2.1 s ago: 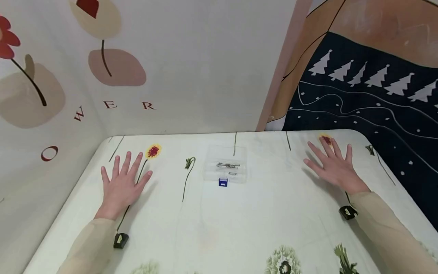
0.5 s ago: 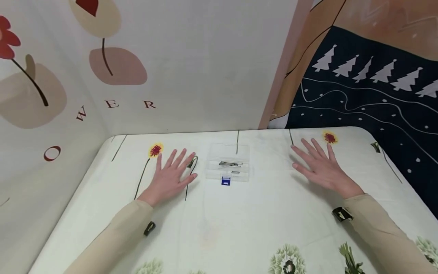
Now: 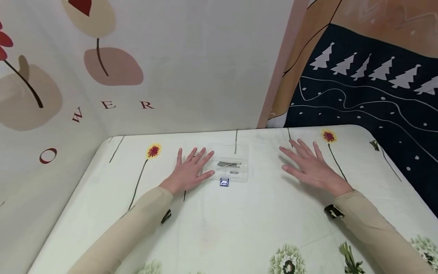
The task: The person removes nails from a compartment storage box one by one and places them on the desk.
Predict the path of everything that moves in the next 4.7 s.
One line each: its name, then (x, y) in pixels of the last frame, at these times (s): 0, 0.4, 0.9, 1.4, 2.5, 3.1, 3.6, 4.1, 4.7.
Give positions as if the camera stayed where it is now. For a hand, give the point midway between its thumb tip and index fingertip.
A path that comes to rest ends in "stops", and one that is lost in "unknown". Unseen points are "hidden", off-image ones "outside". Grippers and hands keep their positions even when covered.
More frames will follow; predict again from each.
clear plastic compartment box with blue latch: (227, 163) (225, 163) (215, 163) stops
left hand: (206, 163) (205, 165) (193, 168) (191, 166) unknown
right hand: (276, 157) (264, 157) (239, 159) (216, 161) (213, 166) stops

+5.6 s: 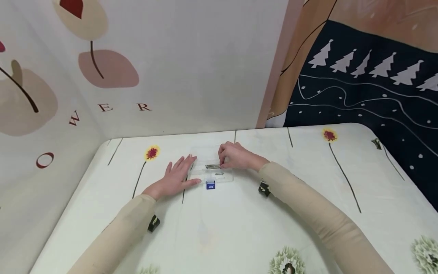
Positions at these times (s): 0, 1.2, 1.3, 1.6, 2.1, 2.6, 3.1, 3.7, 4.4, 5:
long metal nail: hidden hidden hidden (214, 164) (223, 158) (238, 159) (255, 155) (267, 156) (268, 161) (268, 161)
right hand: (215, 168) (216, 168) (217, 168) (217, 164) (225, 157) (239, 154) (255, 151) (267, 152) (266, 151) (251, 154)

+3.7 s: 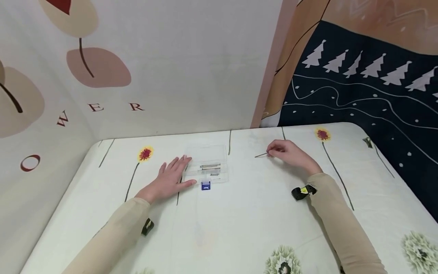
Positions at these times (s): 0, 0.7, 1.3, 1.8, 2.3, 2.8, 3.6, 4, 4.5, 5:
long metal nail: hidden hidden hidden hidden hidden hidden (212, 169) (212, 168) (219, 165) (222, 164)
right hand: (262, 152) (260, 151) (246, 154) (231, 158) (219, 163) (213, 173) (213, 171) (213, 171) (215, 165) (221, 162)

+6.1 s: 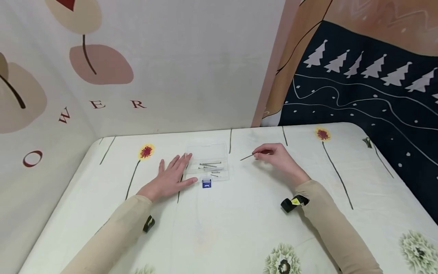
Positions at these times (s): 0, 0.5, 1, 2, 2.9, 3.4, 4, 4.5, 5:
long metal nail: (247, 157) (257, 159) (267, 161) (276, 156) (276, 160) stops
right hand: (248, 154) (258, 156) (268, 158) (278, 155) (275, 155) (266, 155) (251, 159) (241, 160) (228, 162)

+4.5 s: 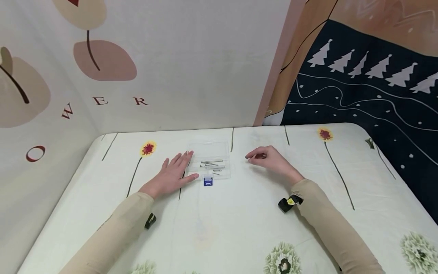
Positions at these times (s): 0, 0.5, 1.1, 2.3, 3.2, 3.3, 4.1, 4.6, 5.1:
long metal nail: hidden hidden hidden (214, 166) (216, 165) (217, 165) (230, 165) (240, 163) (254, 159)
right hand: (242, 159) (230, 160) (218, 165) (217, 169) (219, 164) (220, 163) (232, 162) (242, 160) (256, 156)

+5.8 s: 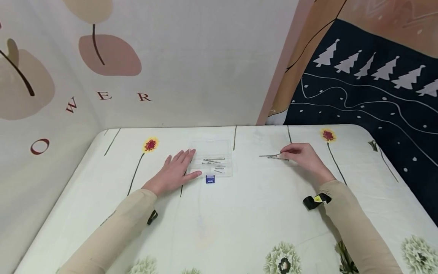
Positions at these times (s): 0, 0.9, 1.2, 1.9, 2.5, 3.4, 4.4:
long metal nail: (274, 156) (283, 160) stops
right hand: (276, 153) (286, 153) (284, 153) (271, 152) (252, 153) (230, 152) (210, 161)

